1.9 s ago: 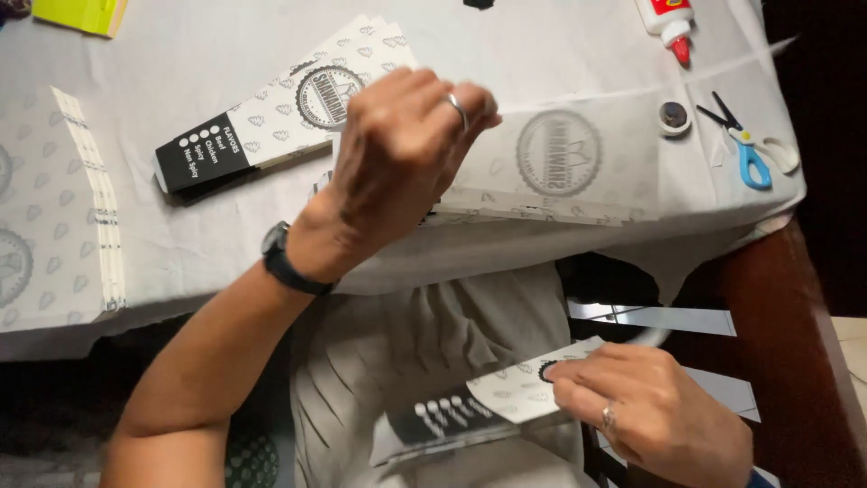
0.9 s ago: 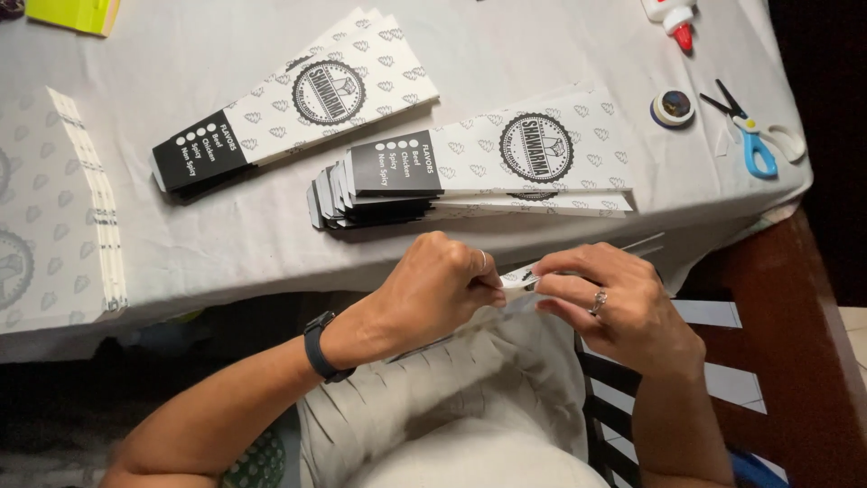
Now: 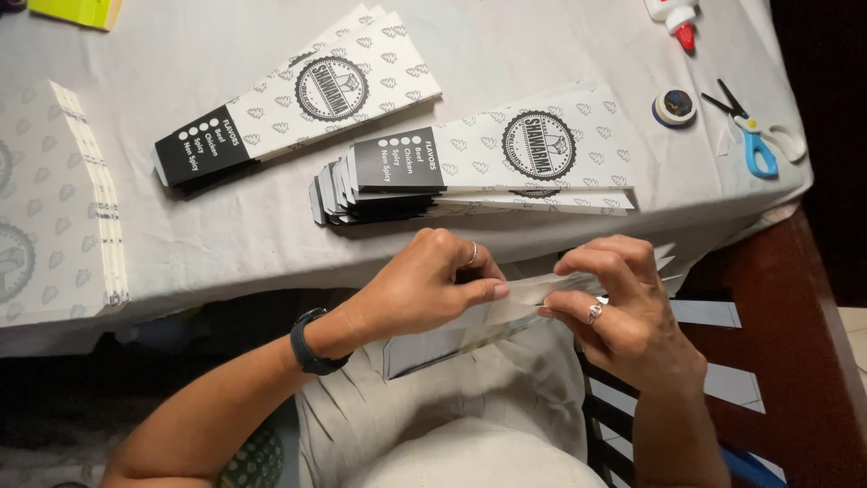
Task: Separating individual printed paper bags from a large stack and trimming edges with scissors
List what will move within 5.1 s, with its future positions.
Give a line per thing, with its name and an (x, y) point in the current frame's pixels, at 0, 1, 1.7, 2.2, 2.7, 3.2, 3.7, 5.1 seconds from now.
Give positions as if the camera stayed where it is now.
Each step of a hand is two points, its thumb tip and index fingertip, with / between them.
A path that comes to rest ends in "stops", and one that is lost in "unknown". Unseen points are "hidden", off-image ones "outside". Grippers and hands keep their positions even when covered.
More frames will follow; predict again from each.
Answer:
bunch of printed paper bags: (515, 319) (526, 374) (501, 352) (512, 316) (511, 309) (499, 303) (479, 313) (498, 384)
printed shawarma paper bag: hidden (530, 213) (516, 146) (490, 154) (490, 154) (490, 154) (490, 154) hidden
printed shawarma paper bag: hidden hidden hidden hidden hidden (522, 344) (582, 105) hidden
left hand: (503, 288)/(496, 292) (527, 147)/(524, 134) (489, 174)/(489, 164) (520, 341)/(500, 310) (501, 314)/(492, 308) (492, 307)/(478, 304) (457, 317)/(448, 316) (487, 139)/(452, 161)
right hand: (544, 304)/(551, 304) outside/(577, 463) (552, 362)/(558, 364) (539, 319)/(537, 329) (530, 305)/(537, 315) (555, 369)/(570, 346) (632, 113)/(620, 99) (559, 377)/(560, 390)

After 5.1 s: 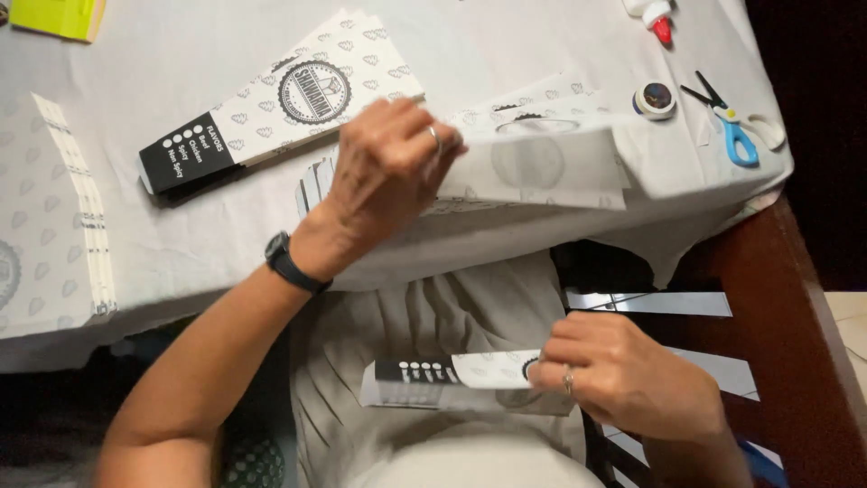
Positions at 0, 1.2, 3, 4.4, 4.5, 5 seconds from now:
bunch of printed paper bags: (488, 380) (493, 294) (490, 323) (483, 167) (480, 163) (467, 159)
left hand: (466, 137)/(434, 160) (488, 302)/(476, 291) (437, 309)/(449, 328) (475, 232)/(453, 186) (469, 182)/(450, 157) (456, 189)/(438, 125)
right hand: (547, 370)/(549, 383) (535, 295)/(537, 301) (705, 70)/(692, 64) (552, 217)/(545, 171) (535, 194)/(527, 151) (489, 177)/(481, 116)

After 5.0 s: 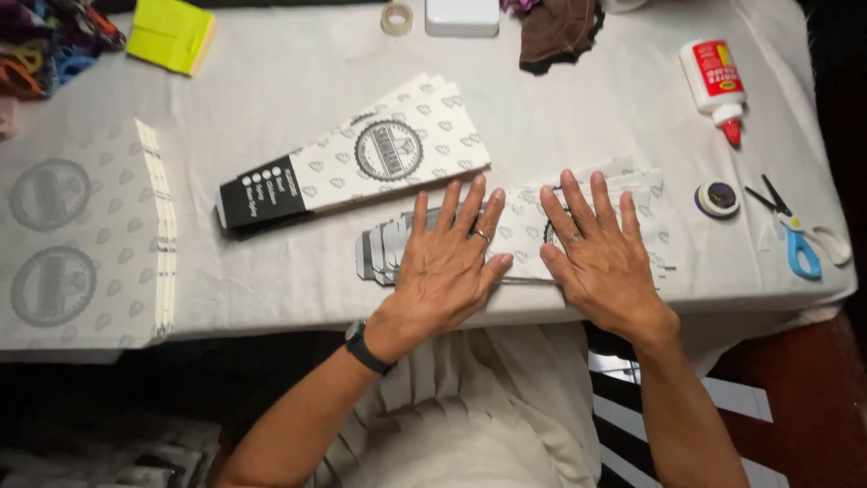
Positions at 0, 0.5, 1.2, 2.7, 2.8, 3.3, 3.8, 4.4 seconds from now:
bunch of printed paper bags: (355, 163) (352, 148) (344, 143) (569, 364) (569, 371) (562, 369) (556, 394) outside
left hand: (510, 250)/(501, 185) (393, 177)/(373, 117) (336, 131)/(326, 125) (532, 321)/(508, 322) (534, 330)/(517, 329) (538, 348)/(520, 340) (543, 363)/(516, 353) (533, 237)/(542, 227)
right hand: (544, 242)/(545, 183) (539, 248)/(546, 181) (559, 254)/(558, 192) (604, 326)/(616, 316) (603, 341)/(616, 315) (584, 377)/(589, 347) (570, 373)/(577, 353) outside

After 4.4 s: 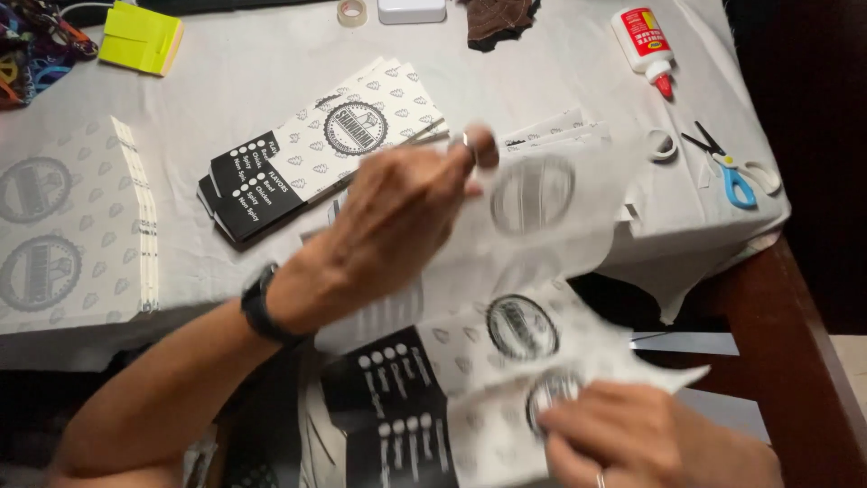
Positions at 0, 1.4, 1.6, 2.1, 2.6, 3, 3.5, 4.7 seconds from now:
bunch of printed paper bags: (488, 393) (514, 305) (511, 301) (508, 315) (501, 314) (500, 367) (504, 438) (490, 314)
printed shawarma paper bag: (494, 237) (479, 172) (479, 172) (479, 172) (479, 172) (479, 172) hidden hidden
printed shawarma paper bag: hidden hidden hidden hidden hidden (511, 267) (507, 173) (481, 180)
left hand: (486, 186)/(487, 168) (499, 310)/(491, 309) (502, 311)/(492, 305) (508, 312)/(489, 306) (498, 309)/(490, 301) (492, 233)/(484, 247) (478, 142)/(462, 159) (479, 321)/(470, 316)
right hand: (565, 465)/(570, 460) (533, 304)/(514, 296) (532, 304)/(517, 294) (527, 312)/(543, 312) (526, 305)/(536, 306) (582, 429)/(534, 378) (589, 455)/(546, 432) (507, 308)/(499, 298)

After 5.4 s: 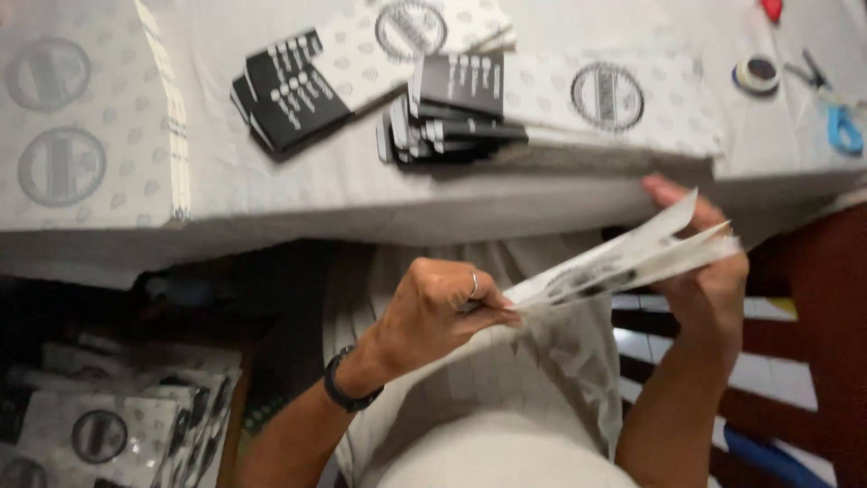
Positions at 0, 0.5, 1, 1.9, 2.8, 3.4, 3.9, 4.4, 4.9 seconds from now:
bunch of printed paper bags: (555, 291) (506, 342) (498, 312) (496, 316) (312, 257) (294, 232) (416, 274) (314, 244) (303, 242)
printed shawarma paper bag: hidden hidden hidden hidden (608, 184) (560, 143) (560, 143) (545, 140) (551, 137)
left hand: (521, 325)/(491, 312) (464, 409)/(454, 349) (445, 358)/(473, 310) (437, 384)/(459, 336) (290, 336)/(288, 301) (285, 335)/(251, 280) (378, 352)/(384, 304) (299, 328)/(287, 290) (286, 332)/(252, 298)
right hand: (636, 276)/(655, 204) (587, 300)/(607, 281) (578, 284)/(593, 274) (593, 276)/(601, 269) (751, 141)/(781, 139) (687, 118)/(652, 81) (595, 126)/(557, 110) (562, 148)/(558, 109) (576, 117)/(573, 101)

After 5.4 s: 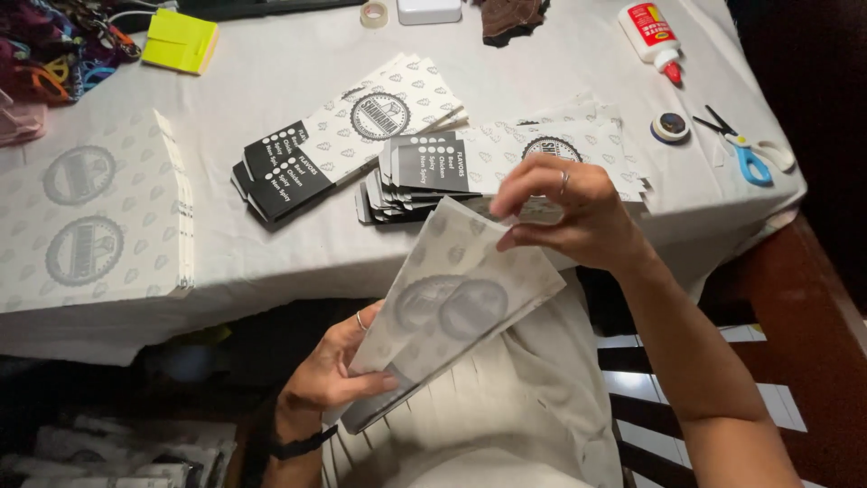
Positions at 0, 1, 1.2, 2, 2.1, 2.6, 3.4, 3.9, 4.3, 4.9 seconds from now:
bunch of printed paper bags: (440, 312) (201, 275) (266, 284) (409, 303) (394, 297) (359, 260) (370, 343) (203, 265) (128, 232) (175, 225)
printed shawarma paper bag: hidden (530, 156) (511, 158) (488, 149) (488, 149) (488, 149) hidden hidden hidden hidden
printed shawarma paper bag: hidden hidden hidden (477, 276) (489, 270) (544, 220) (515, 132) (524, 129) (527, 148) (528, 154)
printed shawarma paper bag: hidden hidden hidden hidden hidden hidden hidden hidden (202, 180) (322, 169)
left hand: (399, 383)/(408, 310) (200, 387)/(164, 341) (244, 377)/(228, 333) (377, 365)/(390, 327) (372, 357)/(382, 331) (319, 304)/(300, 246) (338, 303)/(324, 305) (144, 344)/(133, 342) (96, 398)/(86, 335) (125, 396)/(166, 312)
right hand: (497, 244)/(497, 206) (630, 118)/(631, 112) (624, 132)/(605, 137) (559, 205)/(562, 172) (574, 187)/(585, 155) (680, 143)/(729, 120) (673, 92)/(711, 72) (644, 116)/(641, 110) (626, 148)/(628, 159) (485, 99)/outside

